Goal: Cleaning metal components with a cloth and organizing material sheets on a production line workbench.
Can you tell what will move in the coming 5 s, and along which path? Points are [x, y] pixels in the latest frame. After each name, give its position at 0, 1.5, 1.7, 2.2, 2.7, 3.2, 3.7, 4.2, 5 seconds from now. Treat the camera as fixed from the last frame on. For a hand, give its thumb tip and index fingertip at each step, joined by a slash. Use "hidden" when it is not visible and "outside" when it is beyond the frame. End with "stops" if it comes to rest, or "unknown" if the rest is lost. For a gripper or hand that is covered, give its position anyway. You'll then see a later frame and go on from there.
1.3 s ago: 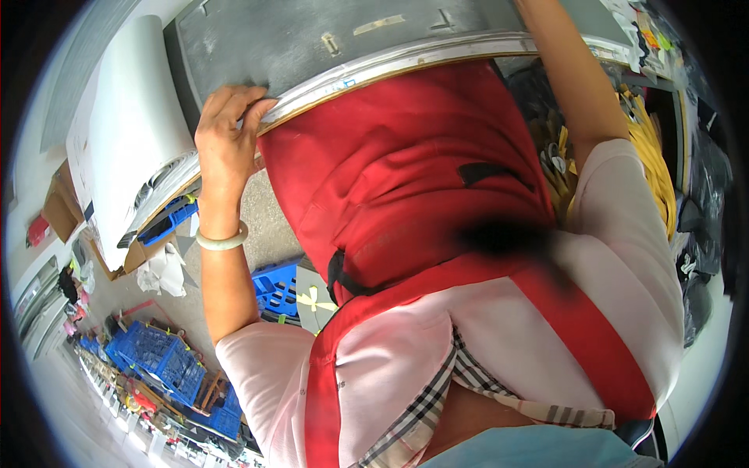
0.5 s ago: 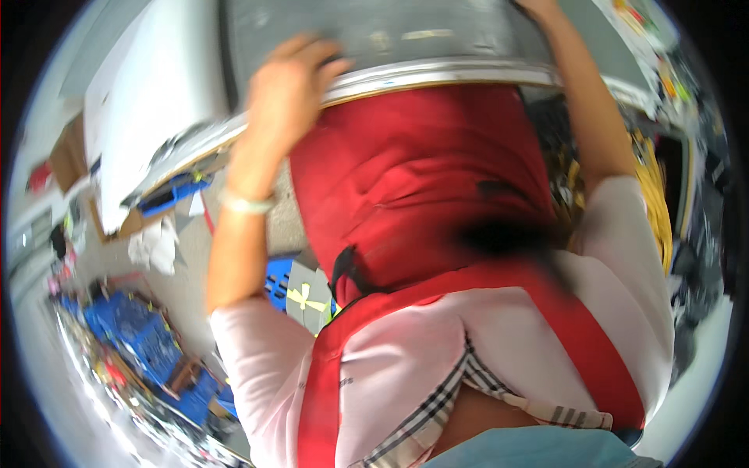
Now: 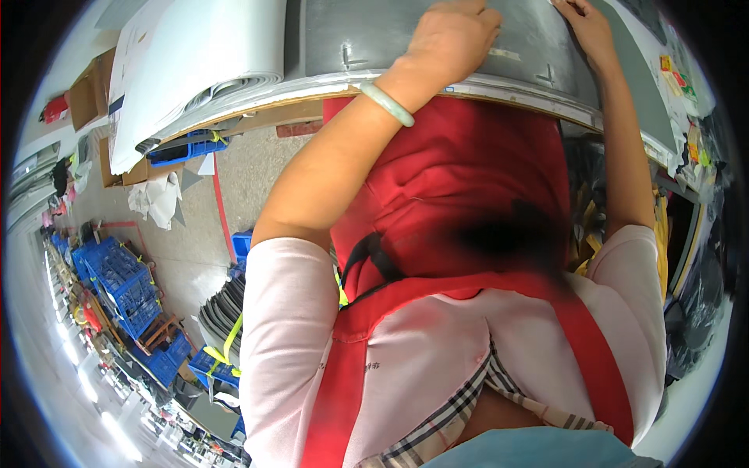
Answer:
small white chalk piece: [554, 2] outside outside outside outside outside outside [362, 42] [354, 56]
left hand: [495, 32]/[489, 27] [486, 33]/[489, 13] [484, 34]/[488, 15] [485, 35]/[486, 16] [490, 35]/[493, 16] [496, 38]/[492, 19] [497, 36]/[493, 18] [502, 42]/[500, 17] [506, 42]/[497, 24]
right hand: [554, 0]/[558, 7] outside outside outside outside outside outside [360, 38]/[370, 43] [365, 48]/[369, 37]

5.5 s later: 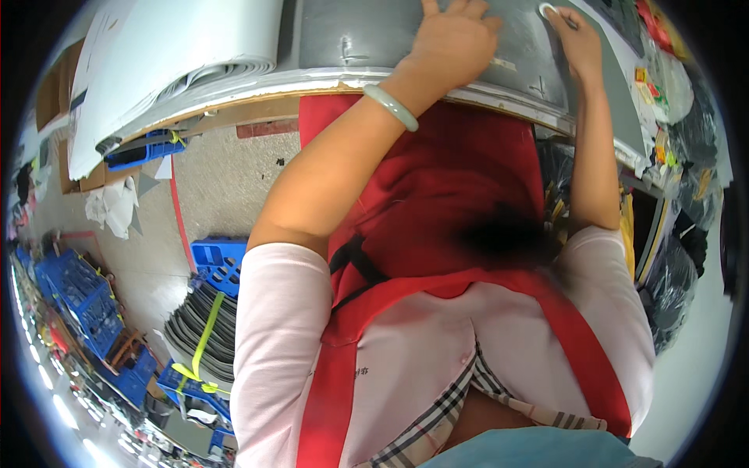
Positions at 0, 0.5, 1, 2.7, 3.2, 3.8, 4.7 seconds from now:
gray slotted template plate: [445, 18] [461, 17] [488, 6] [473, 8] [450, 8] [434, 19] [429, 34]
small white chalk piece: [547, 11] hidden hidden [587, 49] [553, 14] hidden hidden
gray material sheet with white backing: [618, 88] [618, 88] [465, 69] [175, 15] [197, 16] stops
left hand: [489, 39]/[485, 23] [508, 88]/[529, 77] [431, 68]/[418, 60] [64, 114]/[69, 119] [79, 141]/[59, 160] [360, 65]/[349, 42] [355, 65]/[352, 52]
right hand: [548, 12]/[549, 15] [560, 4]/[556, 5] [633, 4]/outside [579, 43]/[568, 32] [550, 14]/[542, 7] [538, 5]/[539, 12] [541, 8]/[540, 13]

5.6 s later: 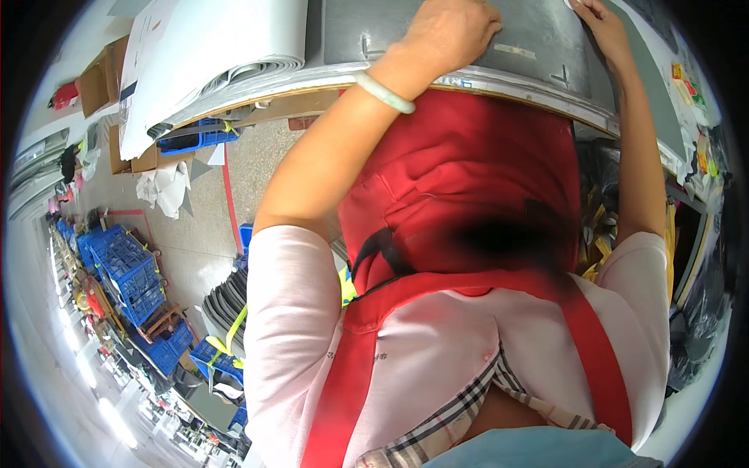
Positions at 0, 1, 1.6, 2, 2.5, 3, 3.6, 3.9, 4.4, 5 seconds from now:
small white chalk piece: [570, 4] [560, 69] [560, 4] outside outside outside outside outside [371, 18] [370, 40]
left hand: [494, 26]/[489, 25] [487, 24]/[489, 8] [483, 27]/[490, 8] [484, 30]/[491, 12] [489, 30]/[495, 13] [493, 33]/[496, 13] [499, 33]/[501, 13] [499, 32]/[499, 13] [492, 27]/[495, 9] [507, 41]/[504, 9]
right hand: [571, 2]/[573, 9] [561, 75]/[566, 77] [566, 5]/[566, 8] outside outside outside outside outside [369, 6]/[375, 10] [370, 54]/[377, 50]

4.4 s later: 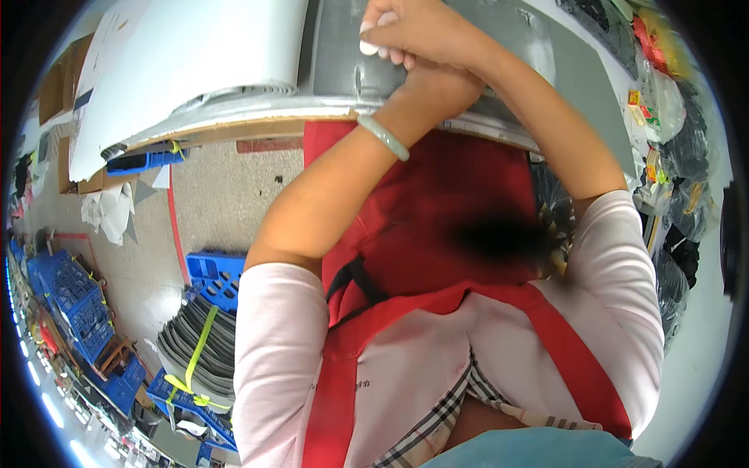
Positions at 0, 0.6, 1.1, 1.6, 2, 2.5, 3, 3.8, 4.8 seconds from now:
gray slotted template plate: [442, 37] [442, 37] [442, 37] [442, 37] [473, 55] [489, 62] [501, 72] hidden [504, 70]
small white chalk piece: [370, 46] [370, 70] [407, 43] [557, 37] hidden hidden hidden hidden hidden
gray material sheet with white backing: [585, 88] [585, 88] [585, 88] [585, 88] [585, 88] [585, 88] [585, 88] [472, 90] [492, 102]
left hand: [480, 68]/[486, 51] [490, 81]/[492, 50] [475, 77]/[472, 56] [486, 64]/[484, 47] [512, 189]/[534, 186] [454, 102]/[451, 86] [446, 98]/[451, 85] [438, 95]/[440, 84] [477, 108]/[498, 100]
right hand: [371, 32]/[376, 38] [368, 86]/[373, 82] [421, 40]/[422, 40] [560, 34]/[558, 38] [595, 51]/[594, 50] [640, 45]/[634, 36] [629, 55]/[623, 45] unknown

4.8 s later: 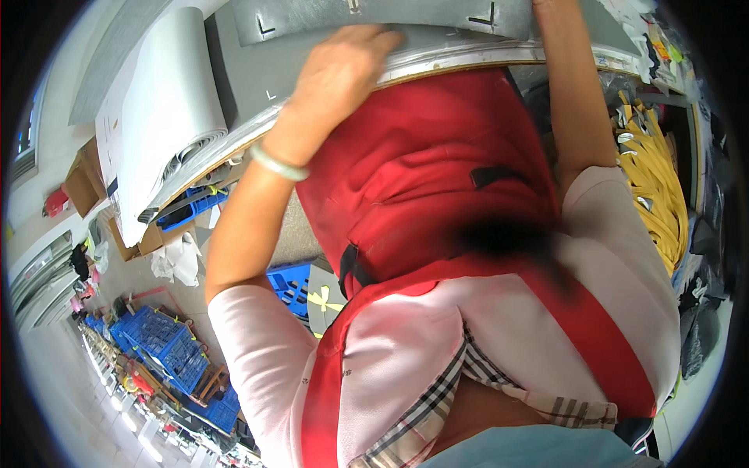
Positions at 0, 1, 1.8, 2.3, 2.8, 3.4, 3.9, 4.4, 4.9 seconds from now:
gray slotted template plate: [374, 8] outside [392, 0] [362, 21] [347, 28] [345, 23] stops
small white chalk piece: hidden hidden outside hidden hidden hidden hidden outside [455, 16]
gray material sheet with white backing: [433, 39] [184, 70] [171, 100] stops
left hand: [384, 55]/[400, 36] [103, 107]/[103, 108] [121, 174]/[113, 176] [299, 96]/[285, 80] [292, 100]/[278, 93] [292, 102]/[277, 98] [290, 99]/[275, 95] [379, 22]/[373, 26] [373, 18]/[375, 1]
right hand: outside outside outside outside outside outside outside outside [457, 14]/[458, 15]

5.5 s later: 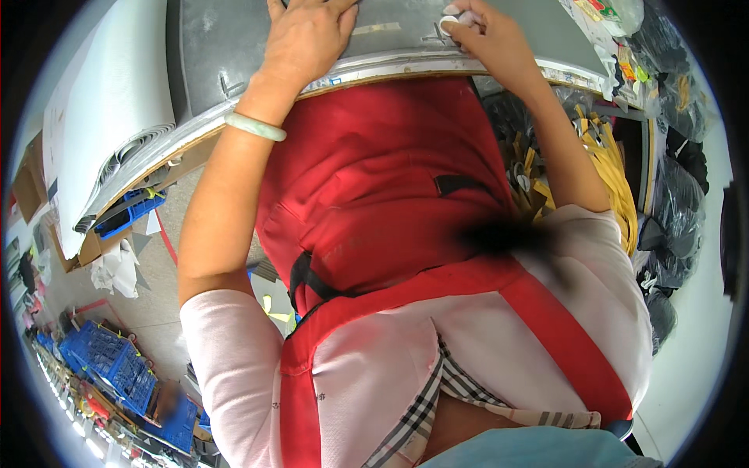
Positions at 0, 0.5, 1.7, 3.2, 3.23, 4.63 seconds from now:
small white chalk piece: [448, 25] outside outside [232, 59] [236, 59] outside
left hand: [354, 8]/outside [352, 14]/outside [352, 16]/outside [369, 18]/outside [370, 19]/[366, 0] [360, 6]/outside
right hand: [447, 29]/[449, 29] outside outside [227, 43]/[239, 43] [231, 55]/[244, 55] outside

